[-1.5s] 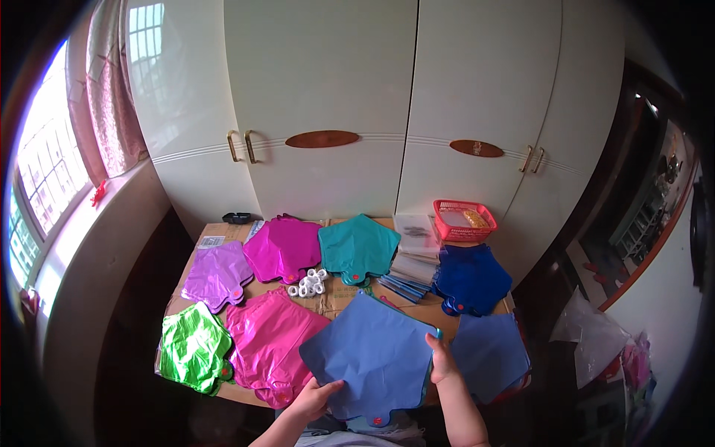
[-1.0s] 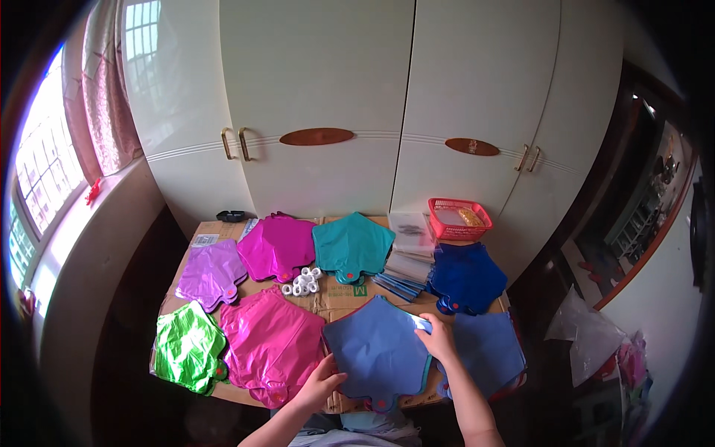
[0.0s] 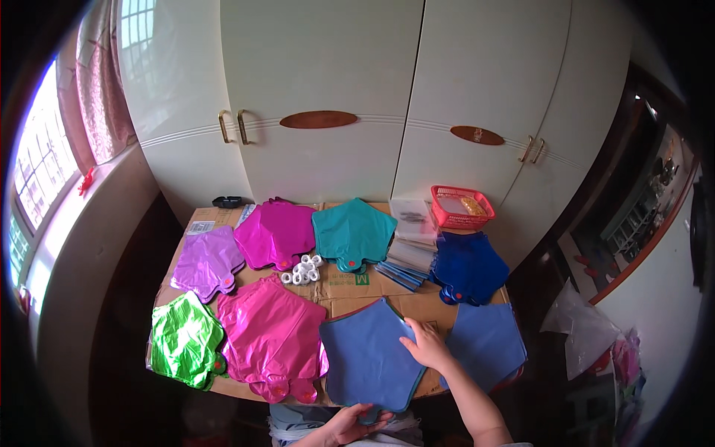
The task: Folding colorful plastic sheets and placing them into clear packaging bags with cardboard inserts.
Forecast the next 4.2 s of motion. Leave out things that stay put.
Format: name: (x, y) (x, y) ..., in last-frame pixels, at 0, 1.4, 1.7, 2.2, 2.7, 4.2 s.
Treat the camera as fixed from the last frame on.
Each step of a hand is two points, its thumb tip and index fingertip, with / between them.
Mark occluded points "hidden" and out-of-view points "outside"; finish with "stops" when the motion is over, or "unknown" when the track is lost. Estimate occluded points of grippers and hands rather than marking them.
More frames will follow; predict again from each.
right hand: (401, 339)/(408, 318) (372, 311)/(373, 305) (362, 301)/(363, 301) (375, 305)/(379, 306) stops

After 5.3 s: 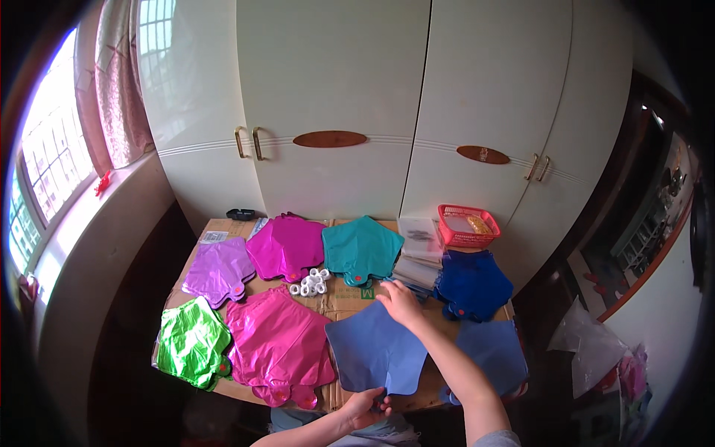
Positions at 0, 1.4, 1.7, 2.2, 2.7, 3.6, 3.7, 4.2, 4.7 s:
stack of blue-topped star foil balloons: (377, 350) (382, 349) (381, 350) (382, 350) (383, 350) (379, 348) (380, 347) (377, 368) (375, 379)
left hand: (382, 388)/(384, 394) (350, 354)/(334, 341) (349, 350)/(336, 345) (351, 355)/(338, 354) (351, 352)/(342, 345) (380, 393)/(387, 392) (385, 389)/(393, 391) (373, 416)/(379, 416) (370, 422)/(375, 426)
right hand: (378, 296)/(383, 285) (367, 349)/(366, 327) (365, 350)/(364, 327) stops

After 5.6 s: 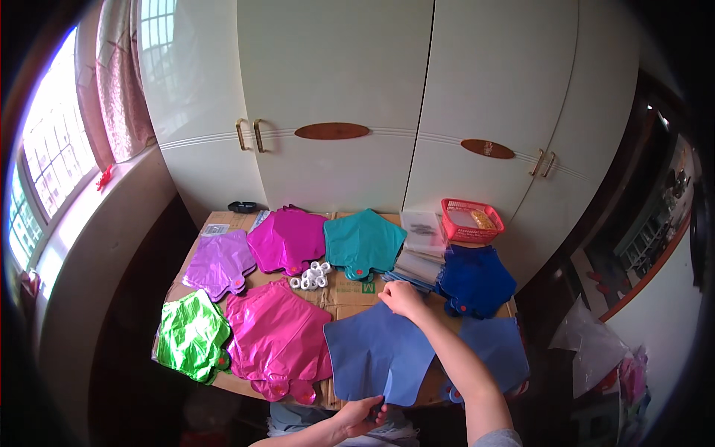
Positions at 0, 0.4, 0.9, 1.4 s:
stack of blue-topped star foil balloons: (378, 354) (378, 334) stops
left hand: (381, 398)/(383, 404) (381, 375)/(384, 380) (380, 372)/(387, 377) (348, 344)/(330, 327)
right hand: (381, 293)/(387, 293) (364, 330)/(365, 318) (366, 333)/(365, 317) (362, 338)/(359, 316)

